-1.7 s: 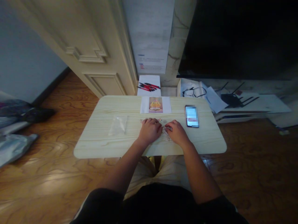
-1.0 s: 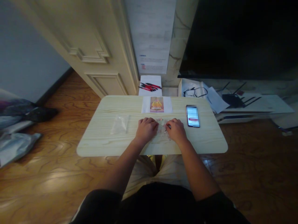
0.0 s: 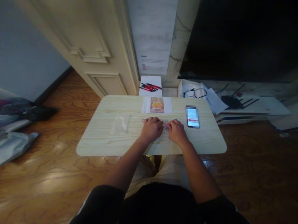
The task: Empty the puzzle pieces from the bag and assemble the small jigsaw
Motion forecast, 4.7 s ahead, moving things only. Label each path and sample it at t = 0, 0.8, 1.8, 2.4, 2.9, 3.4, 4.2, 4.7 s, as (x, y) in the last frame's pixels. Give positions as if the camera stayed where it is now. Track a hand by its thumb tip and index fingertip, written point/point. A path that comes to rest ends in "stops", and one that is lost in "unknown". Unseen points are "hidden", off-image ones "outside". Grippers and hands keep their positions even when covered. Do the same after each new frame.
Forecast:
left hand: (162, 127)/(163, 124) (158, 129)/(160, 127) (158, 140)/(158, 138) (168, 140)/(170, 136) (167, 136)/(165, 136) (162, 137)/(162, 134) (160, 128)/(160, 126) (166, 132)/(168, 128)
right hand: (169, 126)/(168, 127) (167, 131)/(167, 129) (162, 137)/(161, 137) (172, 136)/(170, 134) (176, 131)/(174, 129) (171, 138)/(170, 134) (170, 134)/(167, 132) (172, 137)/(170, 137)

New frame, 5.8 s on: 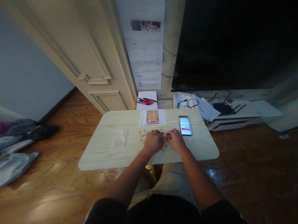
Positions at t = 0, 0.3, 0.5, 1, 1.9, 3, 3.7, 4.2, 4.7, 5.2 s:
left hand: (162, 138)/(164, 136) (162, 138)/(163, 137) (158, 137)/(160, 136) (159, 138)/(161, 137) (155, 140)/(158, 137) (163, 144)/(163, 139) (161, 145)/(160, 142) (167, 146)/(167, 142) (163, 144)/(160, 139) (165, 145)/(166, 141)
right hand: (168, 136)/(167, 135) (167, 137)/(166, 136) (167, 136)/(166, 135) (169, 138)/(166, 137) (170, 132)/(168, 132) (173, 136)/(171, 136) (164, 137)/(163, 136) (173, 136)/(173, 133) (166, 135)/(165, 134) (168, 138)/(168, 136)

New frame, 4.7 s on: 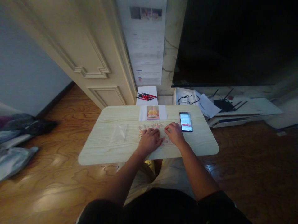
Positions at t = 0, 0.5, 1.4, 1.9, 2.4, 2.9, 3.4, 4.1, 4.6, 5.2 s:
left hand: (163, 139)/(161, 135) (166, 141)/(166, 137) (169, 143)/(168, 136) (166, 142)/(166, 137) (169, 142)/(169, 136) (164, 137)/(165, 135) (164, 137)/(165, 135) (169, 141)/(170, 136) (169, 142)/(169, 135) (168, 142)/(166, 138)
right hand: (166, 130)/(166, 130) (169, 134)/(168, 132) (174, 135)/(173, 132) (171, 132)/(170, 131) (173, 129)/(172, 129) (170, 134)/(170, 133) (175, 135)/(172, 134) (175, 135)/(174, 135) (175, 132)/(172, 130) (172, 132)/(170, 133)

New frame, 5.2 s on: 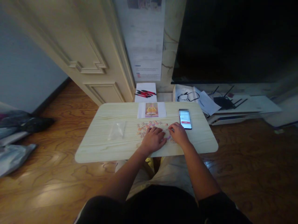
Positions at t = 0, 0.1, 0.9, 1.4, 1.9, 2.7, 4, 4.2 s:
left hand: (167, 140)/(165, 136) (166, 139)/(164, 136) (169, 140)/(169, 134) (169, 141)/(168, 135) (173, 141)/(172, 136) (172, 142)/(174, 136) (168, 148)/(170, 146) (161, 148)/(163, 145)
right hand: (171, 130)/(169, 130) (171, 131)/(169, 131) (175, 131)/(174, 130) (172, 132)/(170, 132) (178, 131)/(176, 131) (182, 136)/(181, 134) (175, 143)/(174, 141) (170, 142)/(168, 141)

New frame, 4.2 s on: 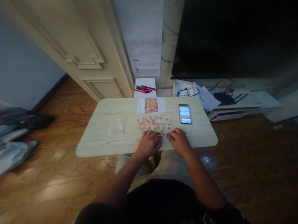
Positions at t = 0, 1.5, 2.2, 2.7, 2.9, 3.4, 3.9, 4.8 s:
left hand: (161, 142)/(162, 139) (153, 140)/(153, 134) (152, 136)/(152, 127) (152, 135)/(151, 127) (152, 135)/(151, 126) (152, 135)/(151, 126) (152, 135)/(150, 124) (155, 134)/(151, 120)
right hand: (169, 137)/(167, 135) (158, 136)/(153, 133) (155, 131)/(150, 125) (155, 132)/(153, 126) (156, 132)/(154, 125) (154, 132)/(150, 125) (158, 131)/(157, 122) (178, 134)/(177, 127)

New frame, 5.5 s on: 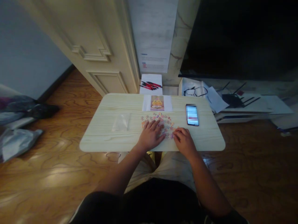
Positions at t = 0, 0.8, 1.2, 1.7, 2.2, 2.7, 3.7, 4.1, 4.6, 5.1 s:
left hand: (165, 136)/(164, 127) (172, 136)/(174, 132) (173, 137)/(174, 135) (170, 137)/(171, 136) (173, 143)/(173, 136) (154, 136)/(156, 130) (155, 140)/(154, 126) (132, 130)/(138, 118) (130, 125)/(142, 115) (155, 139)/(156, 127)
right hand: (175, 135)/(172, 133) (178, 136)/(175, 132) (178, 137)/(176, 133) (179, 136)/(176, 133) (180, 135)/(178, 133) (175, 134)/(172, 129) (157, 136)/(158, 124) (182, 127)/(182, 117) (188, 126)/(180, 116) (160, 138)/(162, 125)

